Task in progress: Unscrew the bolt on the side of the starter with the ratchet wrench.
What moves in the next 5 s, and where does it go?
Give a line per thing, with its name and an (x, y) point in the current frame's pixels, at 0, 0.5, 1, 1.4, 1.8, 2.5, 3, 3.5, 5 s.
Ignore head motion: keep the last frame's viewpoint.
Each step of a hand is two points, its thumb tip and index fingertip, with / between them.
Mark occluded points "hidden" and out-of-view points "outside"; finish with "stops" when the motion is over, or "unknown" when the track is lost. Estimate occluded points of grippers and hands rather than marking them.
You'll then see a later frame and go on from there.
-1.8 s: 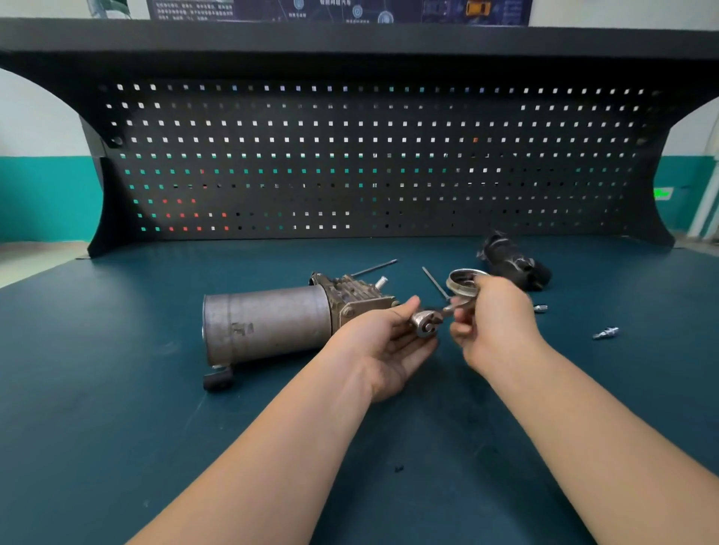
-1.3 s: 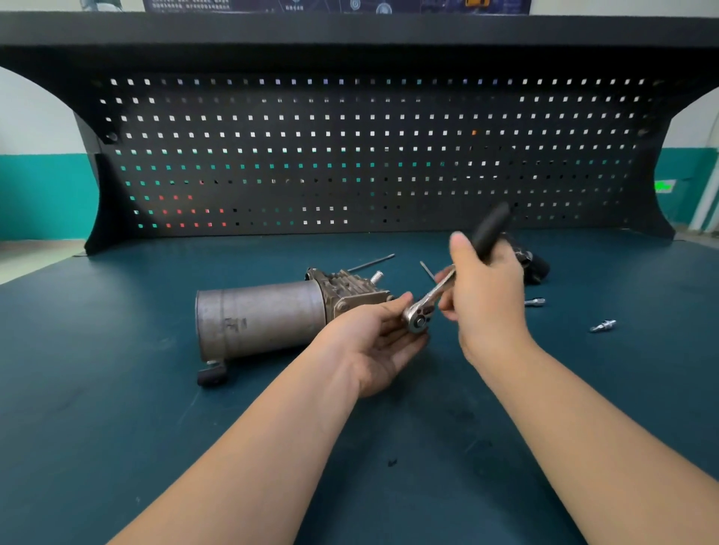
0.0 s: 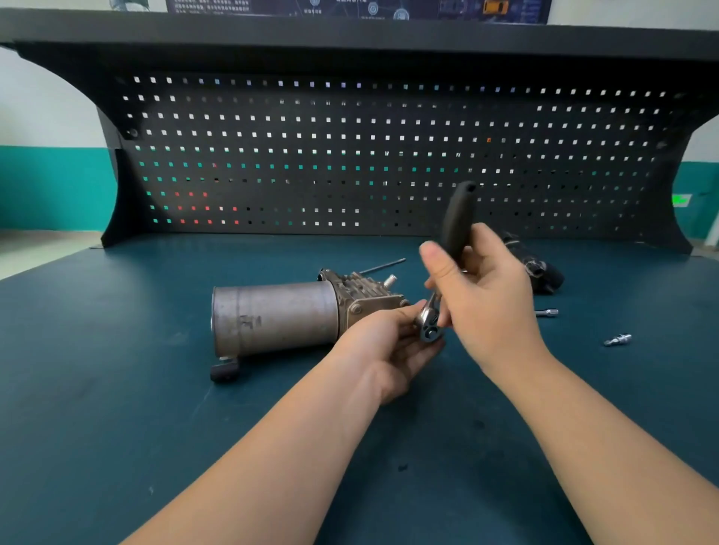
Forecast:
ratchet wrench with black handle: (447, 261) (471, 275) (454, 262) (465, 263) (473, 313) (461, 262) (477, 287) (449, 258) (469, 298)
right hand: (423, 242)/(436, 256) (477, 240)/(481, 249) (435, 232)/(453, 228) (455, 231)/(464, 234) (479, 283)/(467, 286) (452, 229)/(457, 233) (491, 259)/(482, 268) (432, 235)/(435, 230) (488, 273)/(476, 275)

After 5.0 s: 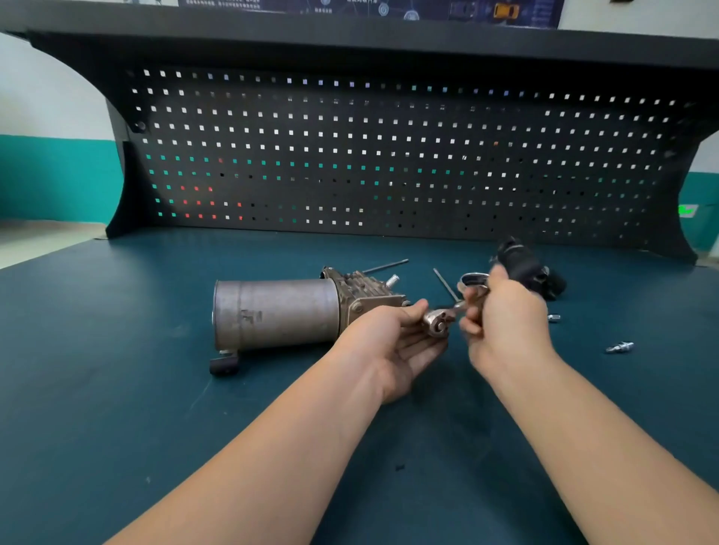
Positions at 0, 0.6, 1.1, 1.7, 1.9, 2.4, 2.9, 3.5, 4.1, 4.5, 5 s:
ratchet wrench with black handle: (472, 300) (474, 308) (480, 287) (477, 296) (471, 268) (473, 317) (448, 257) (410, 271) (406, 276) (473, 313) (482, 281)
left hand: (434, 310)/(439, 322) (437, 306)/(448, 323) (434, 310)/(444, 323) (434, 310)/(444, 324) (433, 311)/(447, 327) (440, 314)/(444, 332) (430, 318)/(424, 326) (421, 321)/(404, 325) (418, 326)/(402, 326) (428, 310)/(418, 323) (419, 300)/(431, 311)
right hand: (491, 275)/(479, 277) (490, 286)/(476, 286) (492, 264)/(484, 272) (489, 272)/(477, 275) (473, 235)/(467, 246) (483, 297)/(472, 299) (420, 238)/(443, 255) (382, 268)/(405, 274) (382, 270)/(394, 269) (487, 284)/(476, 296) (493, 242)/(475, 267)

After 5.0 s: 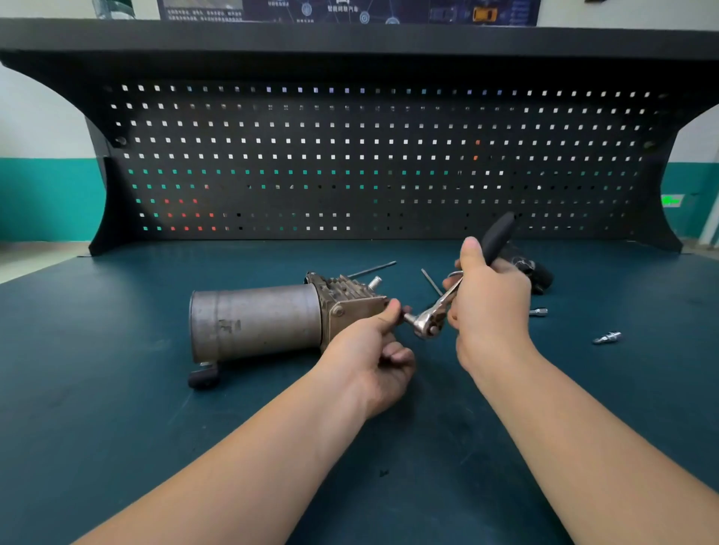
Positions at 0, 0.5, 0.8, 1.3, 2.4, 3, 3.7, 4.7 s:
ratchet wrench with black handle: (463, 278) (476, 292) (450, 309) (487, 329) (513, 297) (486, 284) (503, 286) (485, 274)
gray cylindrical starter motor: (285, 318) (285, 318) (285, 318) (285, 318) (285, 318) (311, 323) (351, 332) (350, 332)
small dark bolt: (403, 314) (393, 278) (399, 288) hidden hidden hidden hidden hidden
left hand: (401, 301)/(413, 311) (387, 270)/(407, 291) (396, 275)/(410, 310) (429, 355)/(428, 338) (442, 278)/(441, 278) (363, 344)/(356, 275) (421, 341)/(419, 279) (382, 299)/(393, 321)
right hand: (471, 238)/(455, 264) (434, 247)/(432, 266) (393, 285)/(401, 305) (432, 326)/(444, 329) (507, 259)/(511, 276) (538, 201)/(496, 262) (555, 194)/(518, 259) (522, 180)/(489, 230)

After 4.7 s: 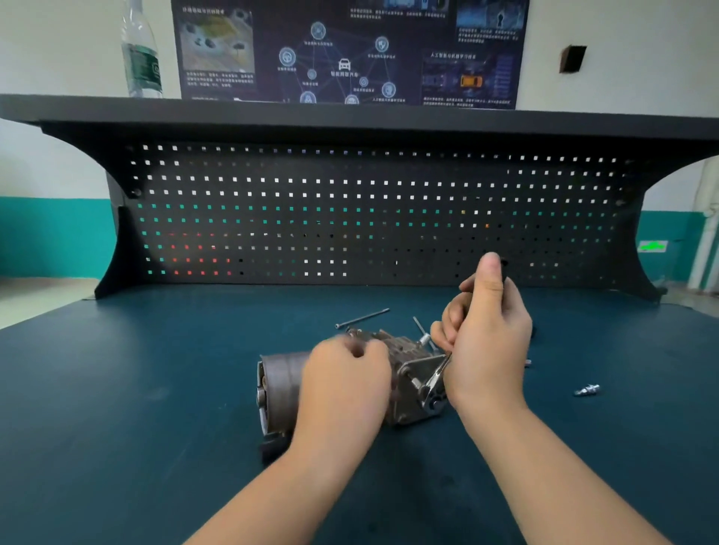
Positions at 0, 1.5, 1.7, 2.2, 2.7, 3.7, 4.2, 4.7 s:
ratchet wrench with black handle: (462, 335) (438, 321) (460, 333) (435, 323) (476, 353) (457, 335) (420, 337) (473, 356)
left hand: (372, 353)/(382, 375) (439, 382)/(460, 399) (438, 382)/(457, 397) (437, 381)/(456, 396) (434, 378)/(455, 394) (434, 381)/(448, 395) (425, 385)/(439, 394) (435, 376)/(445, 392)
right hand: (490, 255)/(464, 296) (397, 288)/(416, 299) (446, 283)/(447, 314) (404, 284)/(420, 311) (481, 309)/(470, 325) (445, 284)/(443, 318) (379, 310)/(397, 327) (477, 316)/(466, 326)

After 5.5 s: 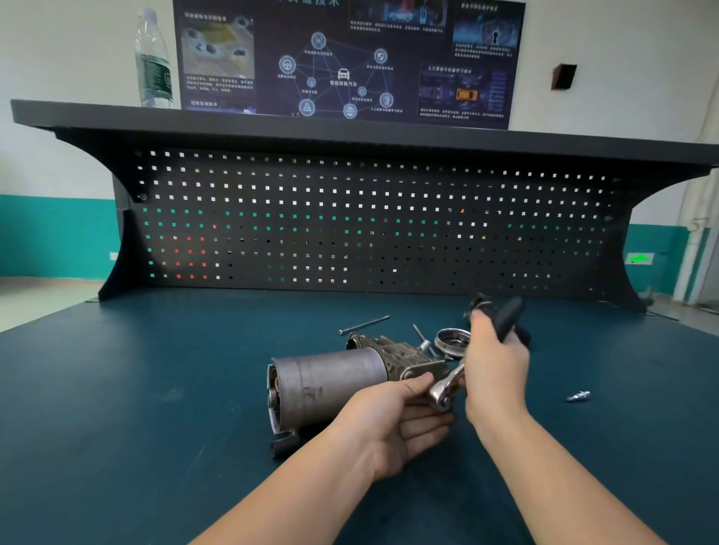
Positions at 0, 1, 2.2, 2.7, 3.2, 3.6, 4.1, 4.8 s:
ratchet wrench with black handle: (474, 354) (408, 325) (409, 311) (423, 309) (434, 351) (413, 313) (396, 316) (399, 314)
gray cylindrical starter motor: (353, 382) (328, 372) (322, 372) stops
left hand: (441, 383)/(449, 401) (412, 360)/(428, 354) (411, 349)/(419, 351) (411, 347)/(420, 352) (411, 354)/(413, 358) (409, 349)/(417, 350) (409, 356)/(418, 353) (407, 355)/(418, 350)
right hand: (474, 312)/(463, 326) (383, 321)/(411, 329) (387, 308)/(397, 320) (404, 291)/(413, 313) (430, 322)/(427, 341) (397, 300)/(408, 323) (379, 313)/(402, 330) (379, 315)/(401, 332)

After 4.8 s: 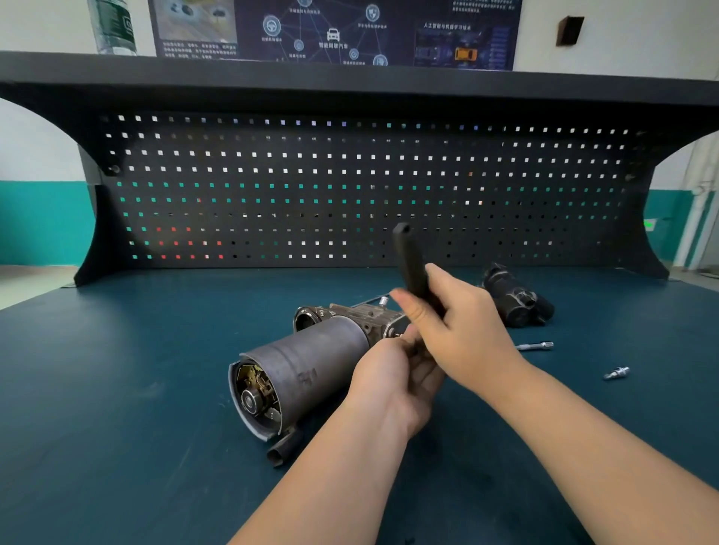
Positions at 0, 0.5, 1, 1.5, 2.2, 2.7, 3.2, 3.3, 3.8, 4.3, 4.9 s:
ratchet wrench with black handle: (418, 288) (457, 295) (454, 339) (455, 298) (453, 356) (425, 284) (457, 304) (449, 283) (446, 287) (454, 293) (459, 325)
left hand: (424, 336)/(438, 329) (426, 333)/(437, 337) (423, 336)/(432, 340) (425, 334)/(428, 336) (432, 337)/(436, 342) (425, 326)/(436, 330) (427, 329)/(437, 338) (432, 323)/(442, 337) (428, 331)/(432, 336) (428, 327)/(436, 336) (426, 335)/(431, 338)
right hand: (393, 290)/(420, 309) (448, 264)/(442, 292) (452, 304)/(448, 326) (452, 270)/(449, 300) (446, 332)/(445, 344) (408, 278)/(422, 301) (453, 273)/(446, 303) (435, 263)/(434, 290) (431, 266)/(430, 290) (452, 264)/(443, 295) (461, 293)/(456, 319)

